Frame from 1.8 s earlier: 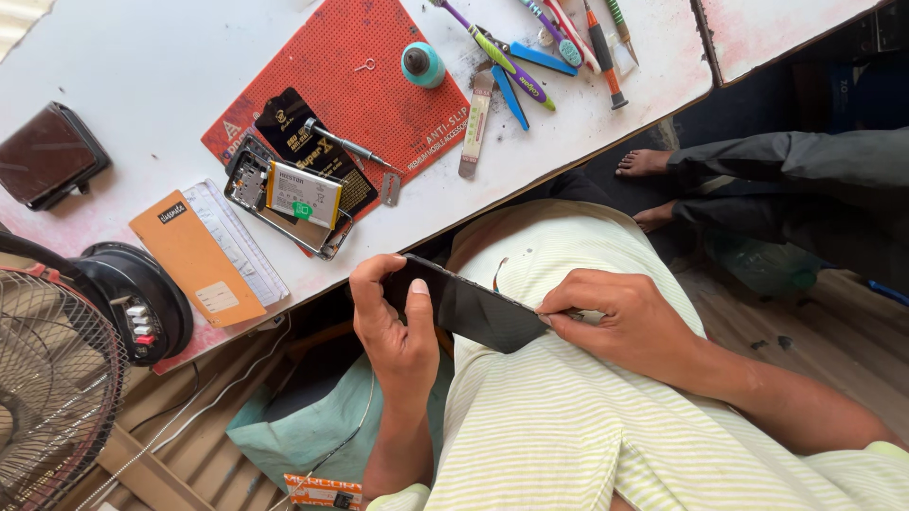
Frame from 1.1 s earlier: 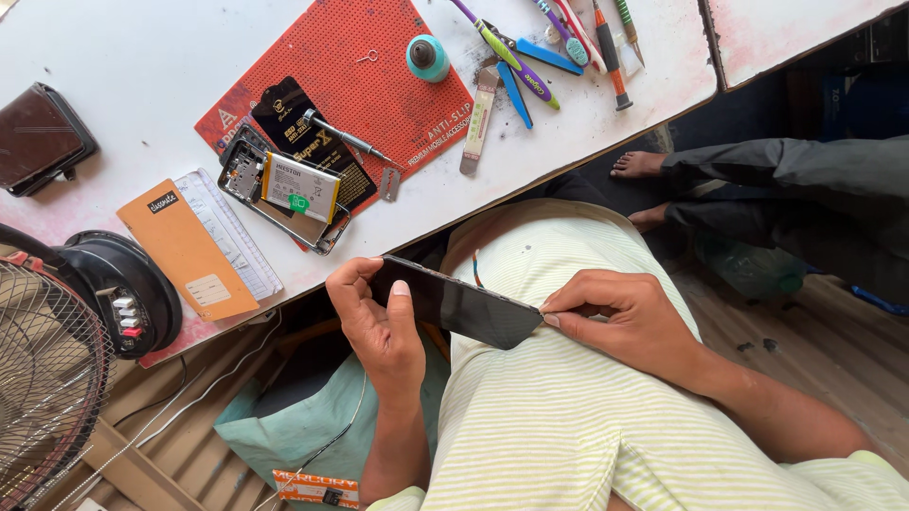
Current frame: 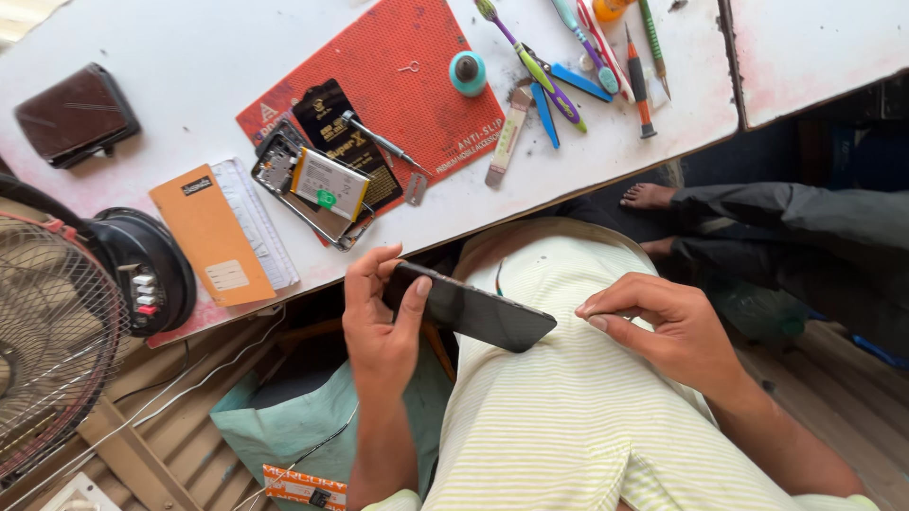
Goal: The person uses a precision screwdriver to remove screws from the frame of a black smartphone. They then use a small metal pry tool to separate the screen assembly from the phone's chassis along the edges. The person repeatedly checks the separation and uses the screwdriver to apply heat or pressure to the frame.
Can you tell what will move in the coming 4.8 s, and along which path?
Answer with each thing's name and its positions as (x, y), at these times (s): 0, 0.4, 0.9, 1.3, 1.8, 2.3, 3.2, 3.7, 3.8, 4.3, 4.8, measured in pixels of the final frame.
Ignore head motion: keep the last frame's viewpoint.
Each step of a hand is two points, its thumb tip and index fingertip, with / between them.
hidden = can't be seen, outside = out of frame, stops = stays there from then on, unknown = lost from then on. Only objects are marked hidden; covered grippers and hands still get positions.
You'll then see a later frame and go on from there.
black smartphone screen panel: (472, 309) (449, 281) (501, 226) (490, 214) (490, 236) (490, 237) (492, 235) (500, 233) (499, 233) (486, 232) (394, 226)
metal razor blade: hidden (558, 274) (545, 225) (545, 264) (547, 328) (547, 330) (553, 329) (556, 324) (556, 323) (550, 325) (473, 266)
left hand: (424, 285)/(396, 251) (395, 280)/(407, 246) (479, 294)/(486, 215) (474, 268)/(482, 175) (497, 302)/(492, 196) (501, 305)/(492, 194) (520, 300)/(489, 197) (512, 286)/(500, 197) (509, 286)/(500, 197) (490, 303)/(492, 194) (398, 285)/(382, 196)
right hand: (599, 323)/(586, 310) (571, 283)/(562, 277) (567, 229)/(559, 224) (566, 271)/(559, 257) (554, 329)/(558, 314) (557, 331)/(557, 318) (562, 329)/(557, 319) (567, 320)/(560, 311) (566, 319)/(559, 310) (561, 334)/(564, 307) (472, 92)/(486, 13)

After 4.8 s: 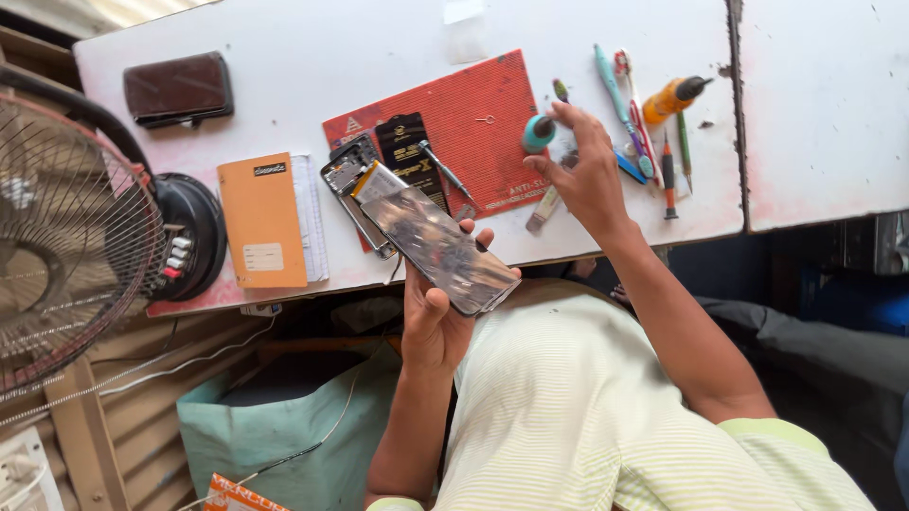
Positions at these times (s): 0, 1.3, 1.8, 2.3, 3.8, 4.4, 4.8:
black smartphone screen panel: (438, 244) (510, 221) (523, 226) (532, 228) (424, 287) (461, 332) (534, 341)
metal razor blade: (500, 297) (562, 325) (563, 334) (567, 337) (530, 249) (555, 260) (585, 279)
teal squeeze bottle with black nozzle: (538, 133) (669, 328) (664, 330) (658, 330) (533, 151) stops
left hand: (433, 296)/(429, 218) (521, 321)/(516, 203) (518, 327)/(532, 205) (523, 329)/(540, 206) (521, 324)/(419, 231) (551, 329)/(467, 272) (502, 268)/(506, 250)
right hand: (522, 154)/(551, 97) (658, 365)/(693, 323) (653, 370)/(686, 326) (647, 366)/(682, 318) (591, 267)/(604, 215) (567, 284)/(554, 234) (586, 293)/(578, 254)

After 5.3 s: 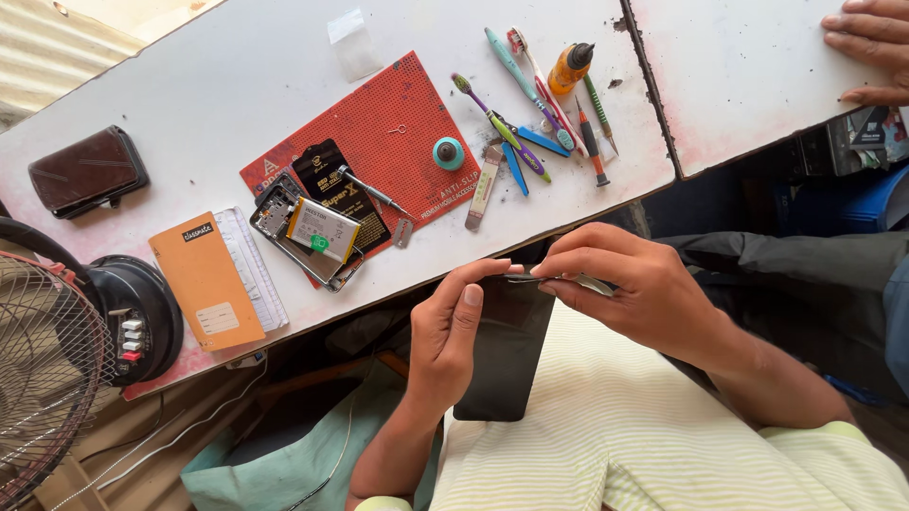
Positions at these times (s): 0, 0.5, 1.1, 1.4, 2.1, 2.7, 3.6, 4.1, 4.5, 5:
black smartphone screen panel: (506, 348) (514, 356) (512, 364) (506, 362) (531, 360) (528, 359) (552, 355) (556, 367) stops
metal razor blade: (528, 277) (540, 284) (560, 301) (554, 300) (577, 326) (557, 327) (579, 313) (579, 327) (579, 327) (575, 318)
left hand: (476, 284)/(504, 265) (488, 290)/(516, 274) (476, 307)/(505, 298) (463, 307)/(494, 298) (544, 357)/(534, 327) (538, 360)/(546, 329) (532, 343)/(535, 297) (533, 343)/(555, 316) stops
right hand: (551, 291)/(541, 270) (565, 293)/(554, 273) (569, 307)/(559, 289) (566, 303)/(558, 287) (585, 339)/(581, 318) (576, 344)/(572, 318) (609, 326)/(599, 298) (596, 336)/(595, 308) (601, 334)/(596, 309) (592, 330)/(592, 309)

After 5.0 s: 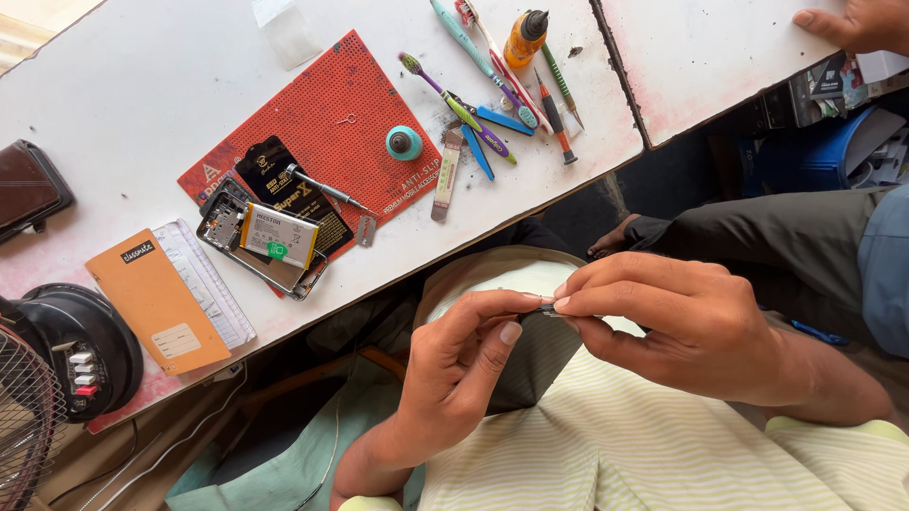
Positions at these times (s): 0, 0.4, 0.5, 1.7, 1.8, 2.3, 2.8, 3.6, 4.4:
black smartphone screen panel: (534, 361) (531, 361) (531, 361) (518, 358) (518, 359) (519, 361) (519, 361) (508, 360) (507, 344)
metal razor blade: (551, 308) (551, 307) (551, 307) (565, 308) (565, 309) (547, 308) (521, 307) (557, 306) (512, 272)
left hand: (513, 331)/(531, 302) (507, 328)/(525, 300) (507, 325)/(524, 296) (487, 323)/(510, 301) (487, 325)/(510, 303) (497, 351)/(508, 322) (501, 348)/(519, 321) (479, 351)/(490, 315) (497, 327)/(505, 293)
right hand: (570, 319)/(568, 299) (575, 322)/(567, 299) (576, 322)/(566, 299) (586, 322)/(576, 306) (585, 323)/(575, 307) (564, 312)/(551, 303) (542, 310)/(531, 306) (548, 322)/(531, 306) (526, 281)/(513, 272)

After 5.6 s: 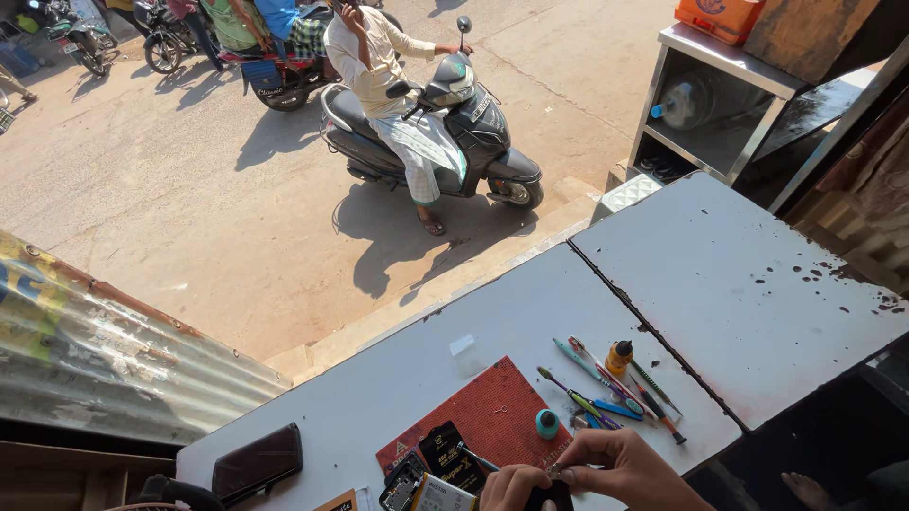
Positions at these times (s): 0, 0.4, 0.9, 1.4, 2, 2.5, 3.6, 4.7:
black smartphone screen panel: (551, 498) outside outside outside outside outside outside outside
metal razor blade: (551, 471) (589, 477) (649, 496) (669, 505) outside (573, 482) hidden (567, 484)
dark gray precision screwdriver: (483, 461) (483, 461) (483, 461) (483, 461) (483, 461) (483, 461) (479, 435) (483, 408)
left hand: (565, 478)/(553, 465) (581, 502)/(574, 476) outside outside outside outside outside outside
right hand: (566, 477)/(560, 471) (593, 478)/(582, 469) outside/(642, 501) outside/(664, 510) outside (576, 497)/(566, 483) (474, 487)/(457, 436) unknown

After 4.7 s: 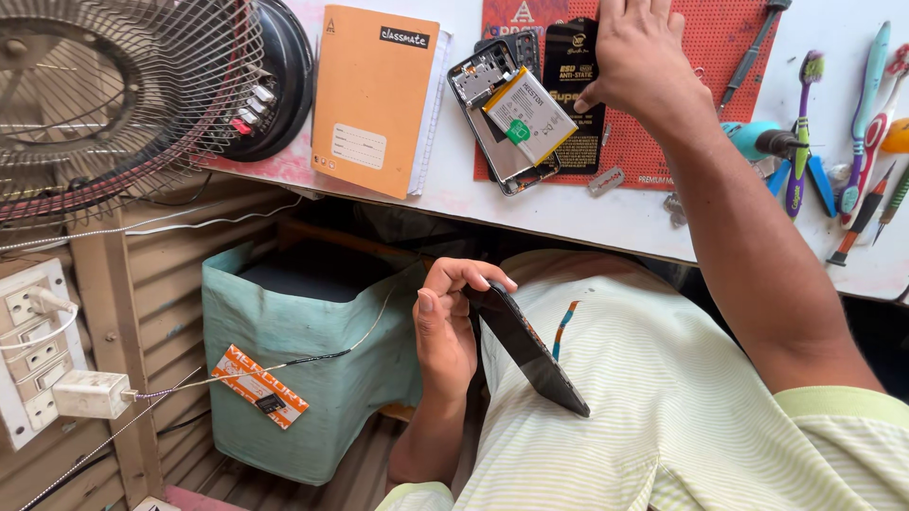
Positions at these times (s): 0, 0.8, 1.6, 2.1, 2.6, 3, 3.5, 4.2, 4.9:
black smartphone screen panel: (528, 349) (524, 343) (539, 355) (597, 373) (604, 376) (603, 378) (594, 386) (603, 378) (614, 362)
black Super X screen protector sheet: hidden hidden (673, 312) (830, 345) (787, 287) (755, 246) (777, 420) (758, 463) (708, 460)
left hand: (418, 292)/(480, 286) (420, 270)/(475, 272) (443, 322)/(507, 306) (570, 372)/(592, 324) (578, 376)/(597, 322) (566, 381)/(586, 332) (555, 375)/(570, 344) (604, 407)/(601, 340) (625, 389)/(623, 326)

